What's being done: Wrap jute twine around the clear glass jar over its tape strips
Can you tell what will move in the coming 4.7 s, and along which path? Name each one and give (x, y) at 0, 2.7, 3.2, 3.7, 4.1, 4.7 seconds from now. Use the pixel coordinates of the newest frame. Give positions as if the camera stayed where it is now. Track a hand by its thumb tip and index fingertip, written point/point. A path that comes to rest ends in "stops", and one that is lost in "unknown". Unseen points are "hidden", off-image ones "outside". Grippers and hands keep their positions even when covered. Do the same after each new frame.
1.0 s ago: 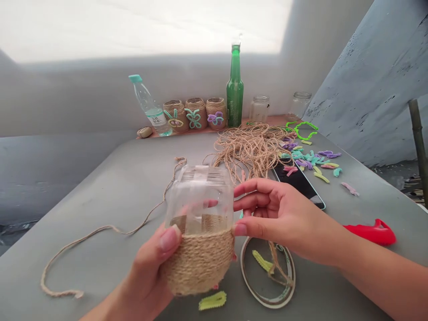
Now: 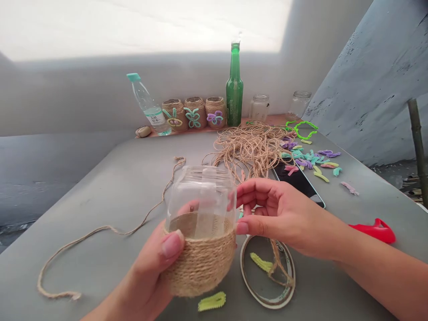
clear glass jar half wrapped in twine: (201, 232) (195, 211) (198, 215) (199, 216) (202, 224) (202, 220)
jute twine strand from tangled pile: (257, 232) (242, 205) (244, 210) (242, 220) (243, 230) (244, 229)
left hand: (190, 222)/(218, 207) (189, 210)/(205, 201) (191, 210)/(210, 202) (188, 210)/(209, 202) (186, 222)/(215, 208) (169, 204)/(212, 202)

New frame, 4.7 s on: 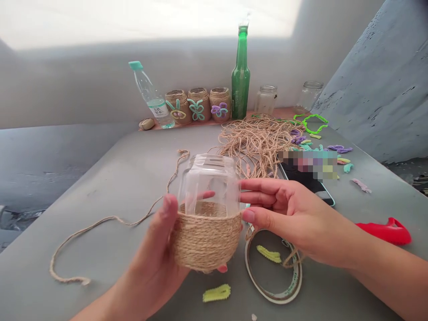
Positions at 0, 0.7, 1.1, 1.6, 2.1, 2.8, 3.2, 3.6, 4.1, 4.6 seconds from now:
clear glass jar half wrapped in twine: (208, 214) (211, 215) (211, 202) (204, 203) (213, 201) (211, 207) (217, 208) (208, 215) (213, 218) (210, 229)
jute twine strand from tangled pile: (251, 225) (254, 234) (253, 230) (249, 216) (253, 227) (255, 229) (254, 230) (257, 221) (258, 230) (266, 236)
left hand: (174, 196)/(218, 195) (190, 208)/(218, 194) (217, 220)/(211, 191) (188, 210)/(215, 191) (226, 223)/(214, 192) (204, 213)/(224, 203) (221, 220)/(225, 196) (207, 213)/(223, 196) (232, 222)/(221, 191) (214, 233)/(224, 197)
right hand: (241, 213)/(231, 186) (243, 226)/(224, 186) (237, 216)/(234, 182) (241, 216)/(246, 208) (236, 219)/(237, 183) (240, 224)/(241, 202) (241, 234)/(235, 187) (243, 218)/(238, 190) (242, 226)/(235, 190) (246, 231)/(228, 194)

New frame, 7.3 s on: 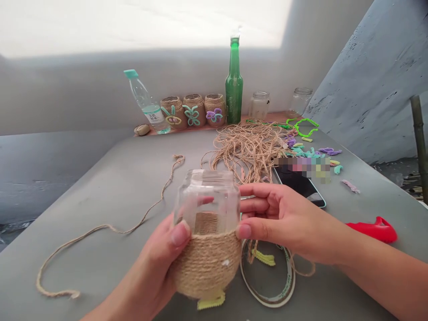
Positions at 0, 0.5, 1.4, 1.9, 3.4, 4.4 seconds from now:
clear glass jar half wrapped in twine: (207, 234) (200, 233) (202, 228) (202, 226) (206, 225) (201, 245)
jute twine strand from tangled pile: (252, 240) (253, 234) (259, 242) (253, 234) (261, 234) (261, 238)
left hand: (196, 213)/(216, 202) (203, 225)/(219, 206) unknown
right hand: (238, 238)/(225, 196) (236, 235)/(234, 198) (240, 240)/(228, 203) (232, 232)/(231, 195) (236, 217)/(226, 198) (234, 229)/(224, 207)

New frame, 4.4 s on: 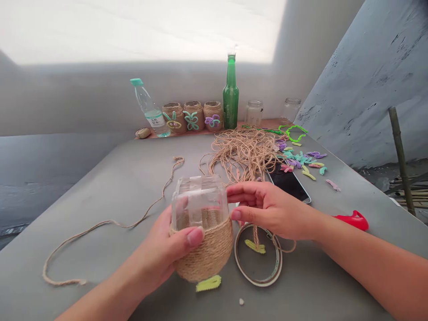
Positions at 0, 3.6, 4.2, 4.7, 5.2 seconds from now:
clear glass jar half wrapped in twine: (201, 228) (201, 204) (200, 206) (202, 203) (200, 199)
jute twine strand from tangled pile: (251, 226) (241, 209) stops
left hand: (212, 223)/(217, 199) (203, 198)/(213, 196) (199, 204)/(212, 199) (210, 201)/(214, 198) (202, 194)/(214, 195)

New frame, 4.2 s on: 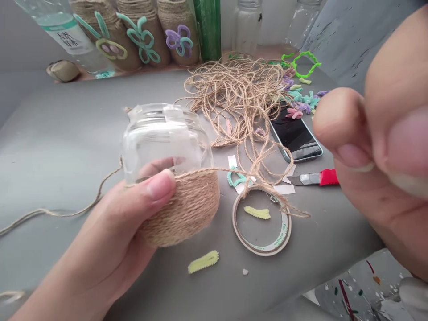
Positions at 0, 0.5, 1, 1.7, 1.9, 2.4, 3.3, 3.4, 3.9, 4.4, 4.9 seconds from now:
clear glass jar half wrapped in twine: (171, 175) (170, 170) (164, 164) (171, 178) (164, 177) (158, 197) (172, 170) (166, 168) (168, 177) (180, 165) (170, 181)
jute twine strand from tangled pile: (242, 174) (242, 174) (242, 174) (244, 184) (240, 181) (240, 180) (234, 172) (234, 170) (240, 170) (239, 171) (236, 177)
left hand: (169, 171)/(191, 161) (182, 164)/(194, 159) (164, 153)/(192, 154) (163, 177)/(189, 154) (158, 176)/(193, 151) unknown

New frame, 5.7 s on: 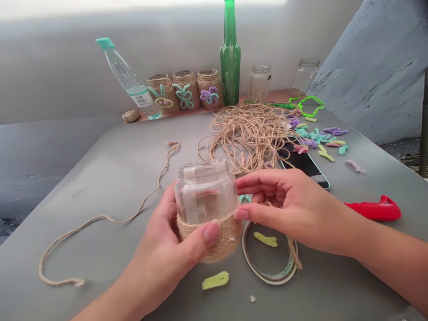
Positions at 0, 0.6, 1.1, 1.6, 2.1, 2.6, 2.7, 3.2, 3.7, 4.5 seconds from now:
clear glass jar half wrapped in twine: (208, 210) (206, 224) (208, 211) (207, 223) (215, 227) (206, 209) (204, 208) (207, 208) (209, 200) (204, 210)
jute twine strand from tangled pile: (249, 214) (253, 211) (255, 203) (251, 213) (255, 215) (250, 206) (250, 205) (252, 209) (246, 207) (253, 209)
left hand: (221, 213)/(210, 183) (199, 224)/(221, 191) (202, 218)/(211, 181) (210, 226)/(221, 189) (210, 223)/(224, 187) (224, 216)/(214, 178) (217, 212)/(208, 178) (203, 211)/(213, 182) (217, 201)/(212, 180) (193, 214)/(214, 181)
right hand: (239, 220)/(231, 192) (239, 210)/(223, 189) (241, 207)/(231, 181) (239, 214)/(226, 180) (243, 213)/(229, 173) (238, 210)/(232, 176) (240, 206)/(232, 179) (238, 218)/(221, 182) (239, 209)/(244, 205) (241, 212)/(244, 200)

